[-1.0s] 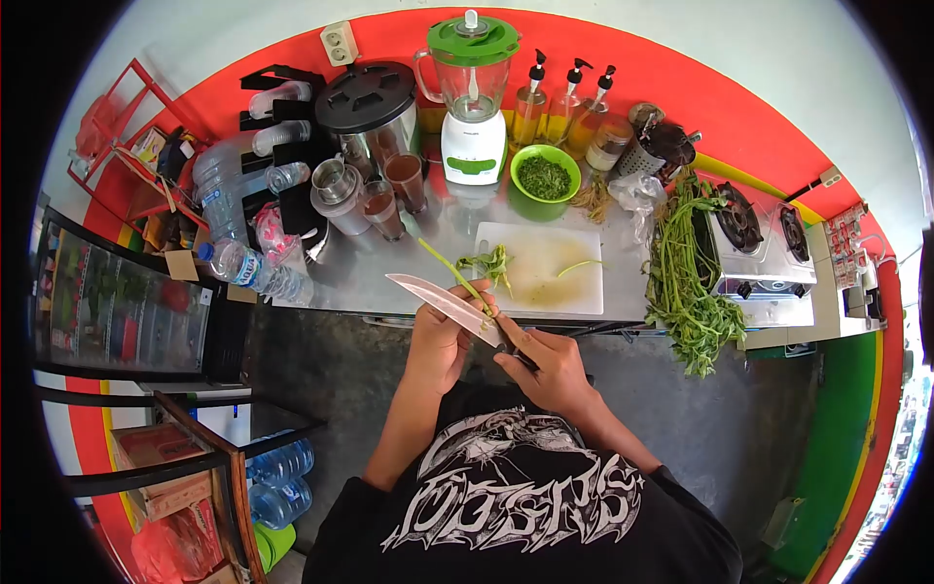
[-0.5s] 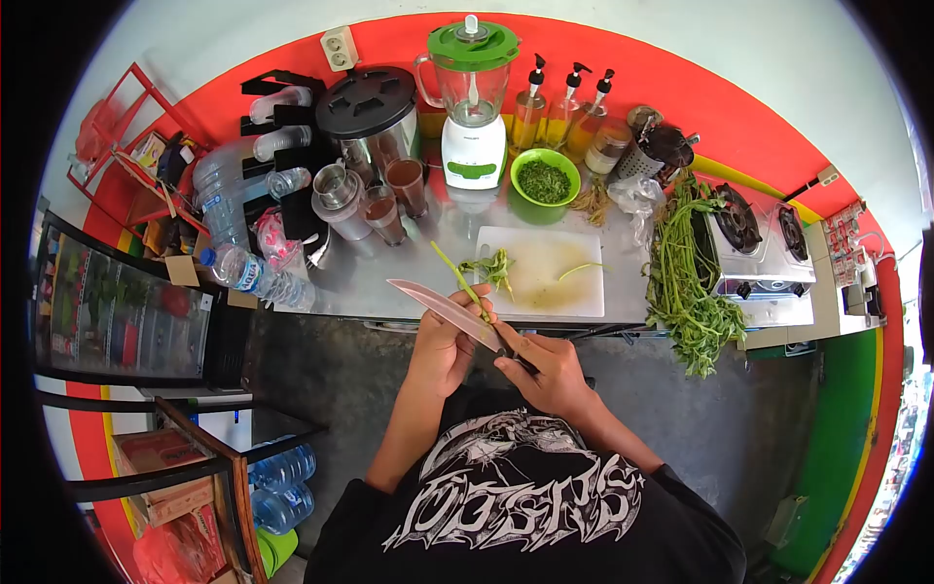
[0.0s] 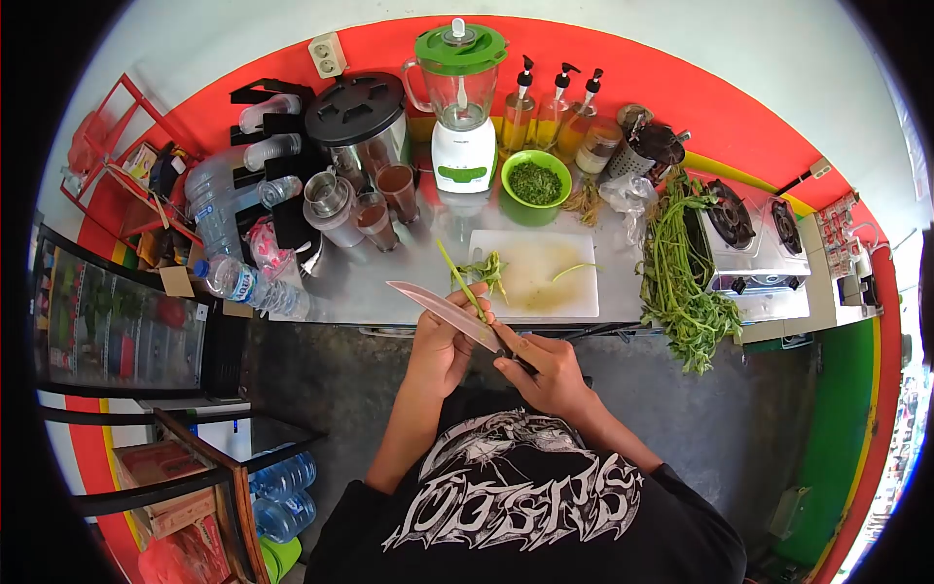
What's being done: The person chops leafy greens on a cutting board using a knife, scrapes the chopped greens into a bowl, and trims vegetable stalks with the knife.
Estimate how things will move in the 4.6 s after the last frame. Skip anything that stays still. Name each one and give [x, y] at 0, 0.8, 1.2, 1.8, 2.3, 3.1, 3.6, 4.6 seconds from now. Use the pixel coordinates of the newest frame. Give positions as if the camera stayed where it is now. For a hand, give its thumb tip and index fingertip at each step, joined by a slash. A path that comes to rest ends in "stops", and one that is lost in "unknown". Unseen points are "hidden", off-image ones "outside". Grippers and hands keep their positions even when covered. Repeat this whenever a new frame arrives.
kitchen knife: [461, 318] [462, 320] [464, 318] [470, 314] [474, 311] [572, 303] [613, 281] [548, 243]
long green vegetable stalk: [463, 282] [468, 288] [467, 302] [454, 304] [463, 309] [559, 301] [616, 295] [555, 266]
left hand: [470, 307]/[480, 287] [468, 306]/[486, 290] [462, 310]/[477, 293] [467, 319]/[478, 316] [475, 324]/[486, 324] [555, 304]/[562, 301] [608, 287]/[614, 290] [540, 245]/[548, 246]
right hand: [498, 366]/[497, 322] [496, 362]/[496, 323] [495, 363]/[492, 325] [500, 362]/[497, 334] [504, 363]/[497, 334] [606, 353]/[592, 327] [639, 338]/[625, 314] [583, 297]/[564, 263]

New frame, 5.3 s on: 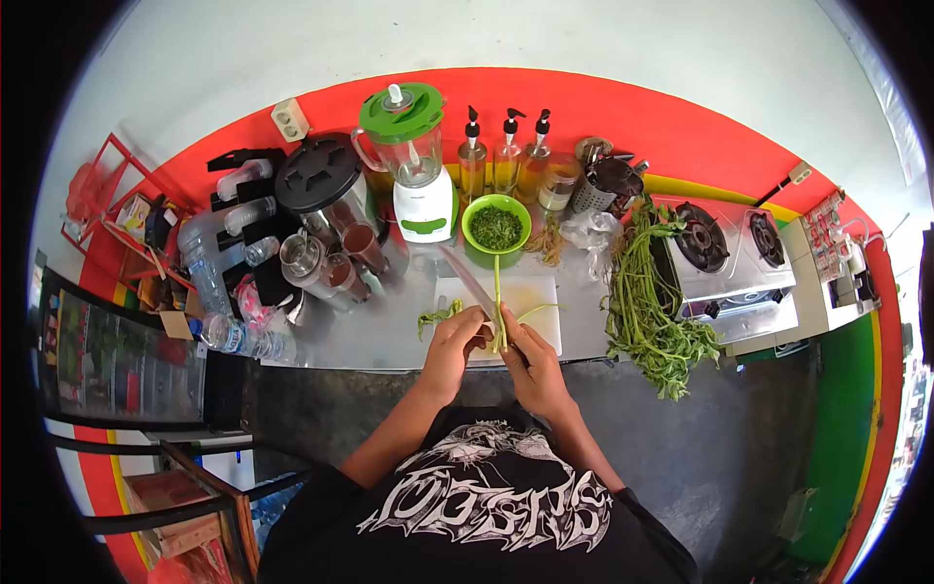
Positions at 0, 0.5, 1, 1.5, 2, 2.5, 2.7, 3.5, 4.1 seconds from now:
kitchen knife: [480, 295] [505, 298] [568, 282] [561, 305] [561, 312] [553, 311] [545, 286] [570, 307] [573, 301]
long green vegetable stalk: [498, 302] [524, 306] [512, 307] [526, 326] [471, 312] [439, 320] [457, 311] [485, 320] [489, 291]
thin curved green stalk strip: [536, 307] [536, 307] [536, 307] [536, 307] [536, 307] [536, 307] [515, 328] [534, 321] hidden
left hand: [481, 316]/[499, 308] [506, 340]/[502, 345] [499, 343]/[504, 346] [508, 359]/[515, 360] [490, 344]/[496, 342] [465, 345]/[464, 339] [468, 346]/[474, 341] [502, 326]/[507, 317] [504, 309]/[506, 306]
right hand: [504, 350]/[506, 306] [524, 349]/[531, 308] [561, 323]/[580, 296] [530, 335]/[532, 336] [536, 326]/[540, 332] [536, 324]/[537, 330] [527, 314]/[527, 315] [529, 326]/[519, 318] [516, 328]/[514, 327]

